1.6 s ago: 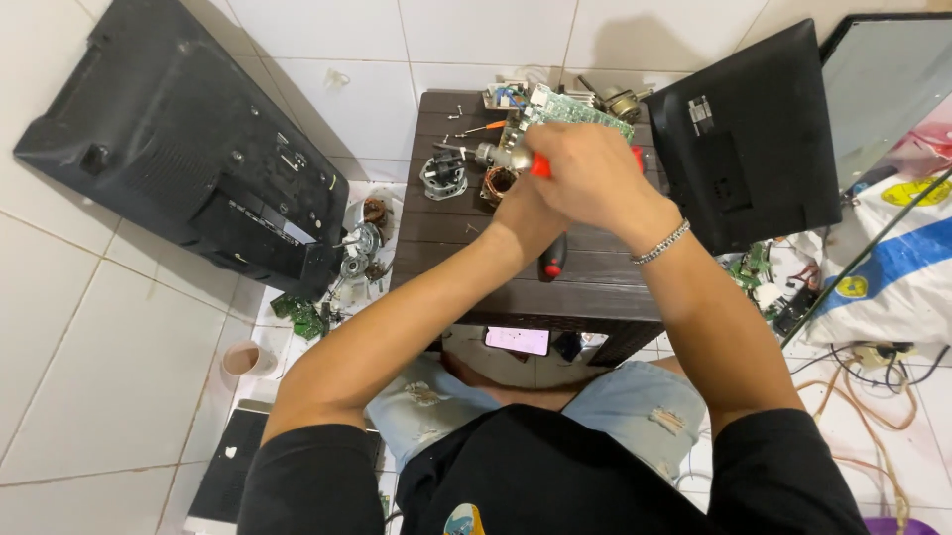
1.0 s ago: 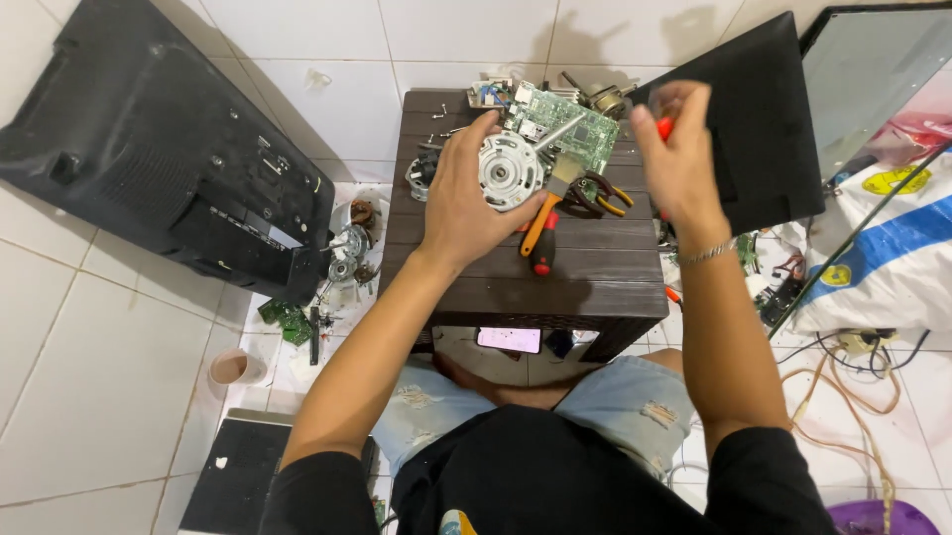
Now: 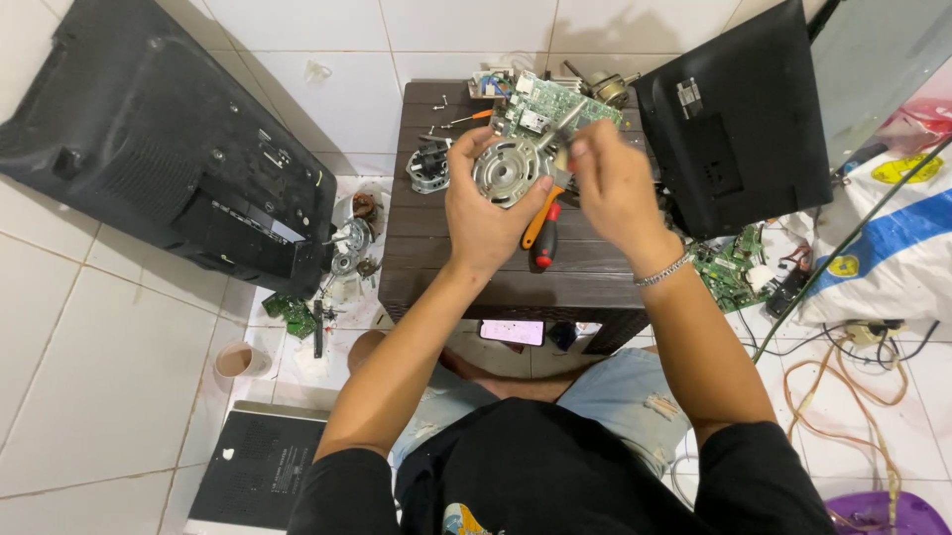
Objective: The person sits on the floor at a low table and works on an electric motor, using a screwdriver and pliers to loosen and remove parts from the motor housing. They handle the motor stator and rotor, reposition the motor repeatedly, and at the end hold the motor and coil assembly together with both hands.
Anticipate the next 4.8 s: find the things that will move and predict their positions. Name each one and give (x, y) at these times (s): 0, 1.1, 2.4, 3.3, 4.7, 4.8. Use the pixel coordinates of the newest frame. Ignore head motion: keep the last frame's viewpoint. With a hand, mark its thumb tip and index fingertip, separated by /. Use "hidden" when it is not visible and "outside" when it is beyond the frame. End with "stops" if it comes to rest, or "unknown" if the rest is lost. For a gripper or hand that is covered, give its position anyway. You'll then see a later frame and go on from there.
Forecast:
silver round motor housing with rod: (506, 171) (496, 172) (512, 218) (517, 224) stops
red and black utility knife: hidden hidden (609, 256) (598, 234) stops
left hand: (549, 181)/(485, 130) (531, 176)/(472, 136) (538, 231)/(504, 187) (535, 246)/(517, 198) stops
right hand: (577, 145)/(571, 148) (562, 151)/(559, 154) (571, 236)/(574, 226) (560, 224)/(562, 221) stops

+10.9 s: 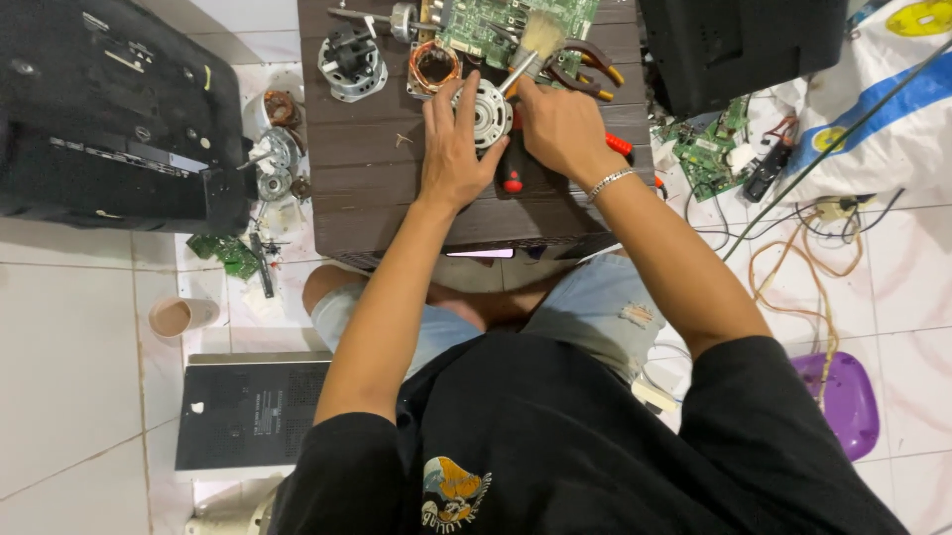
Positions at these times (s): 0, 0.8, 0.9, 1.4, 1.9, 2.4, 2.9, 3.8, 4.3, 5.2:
red and black utility knife: (580, 128) (583, 117) (591, 118) (586, 116) (592, 115) (595, 108) (595, 103) (595, 101) (594, 99) (597, 107)

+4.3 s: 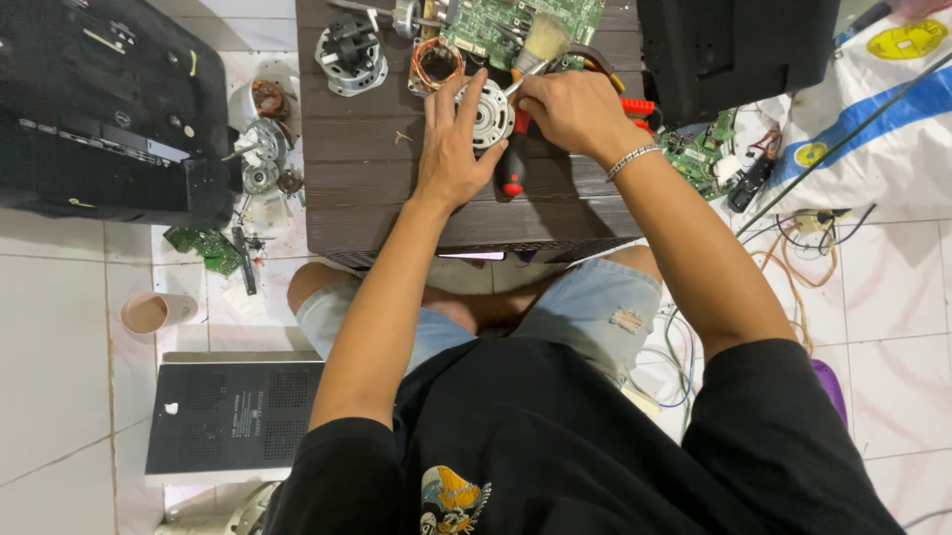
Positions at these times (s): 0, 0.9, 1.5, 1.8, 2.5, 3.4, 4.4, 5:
red and black utility knife: (598, 106) (600, 112) (597, 116) (598, 119) (594, 124) (591, 134) (591, 135) (588, 124)
right hand: (529, 102)/(531, 98) (529, 113)/(536, 109) (529, 110)/(536, 106) (530, 111)/(538, 109) (532, 112)/(539, 108) (526, 117)/(535, 117) (528, 114)/(539, 117) (527, 102)/(530, 96)

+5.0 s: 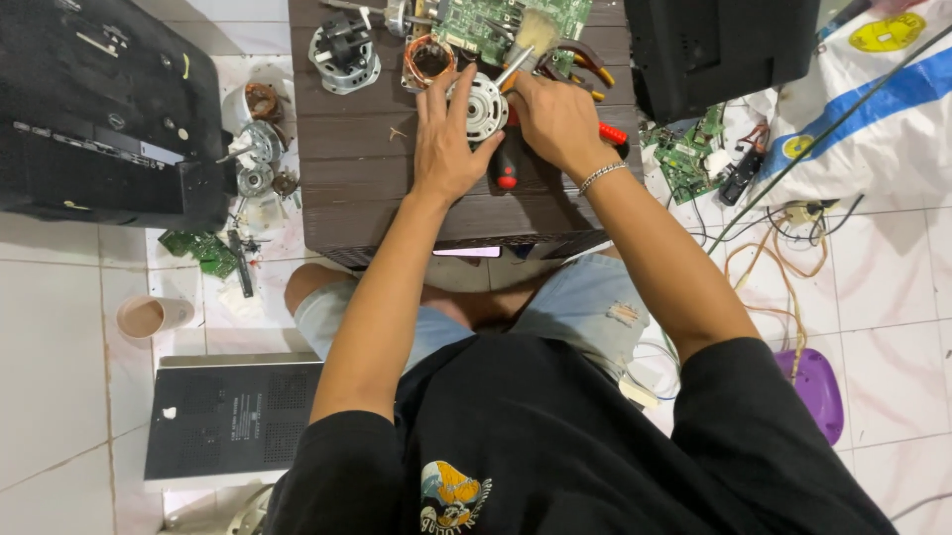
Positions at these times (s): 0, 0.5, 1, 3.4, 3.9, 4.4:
silver round motor housing with rod: (478, 107) (479, 107) (510, 84) (390, 137) stops
red and black utility knife: (576, 119) (585, 126) (558, 141) stops
left hand: (496, 136)/(472, 68) (502, 135)/(471, 69) (563, 104)/(477, 37) unknown
right hand: (516, 97)/(518, 91) (529, 102)/(538, 104) (556, 78)/(570, 42) unknown

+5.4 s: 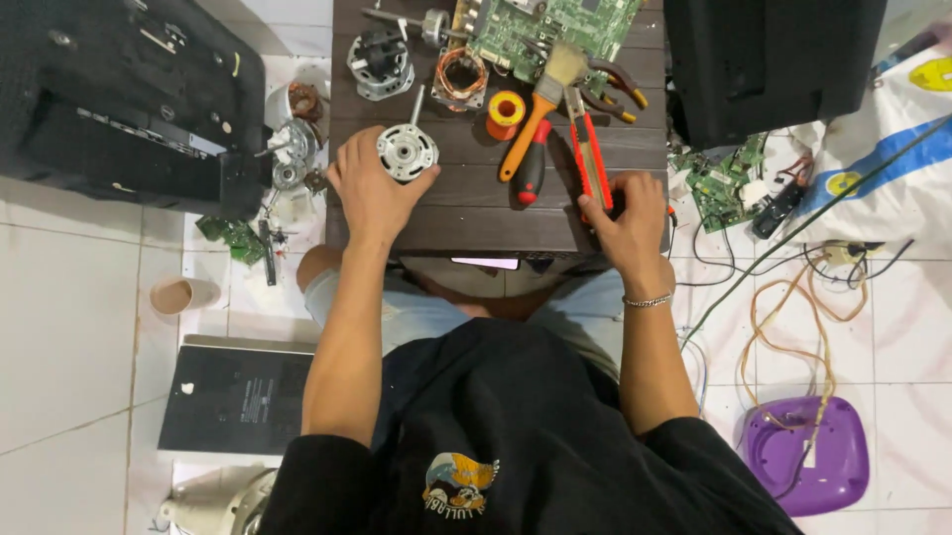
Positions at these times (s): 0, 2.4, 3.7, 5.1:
silver round motor housing with rod: (406, 153) (482, 87) (461, 109) (490, 97)
red and black utility knife: (589, 153) hidden (611, 174) (548, 119)
left hand: (434, 172)/(380, 128) (451, 73)/(447, 26) (408, 80)/(465, 51) (448, 110)/(480, 106)

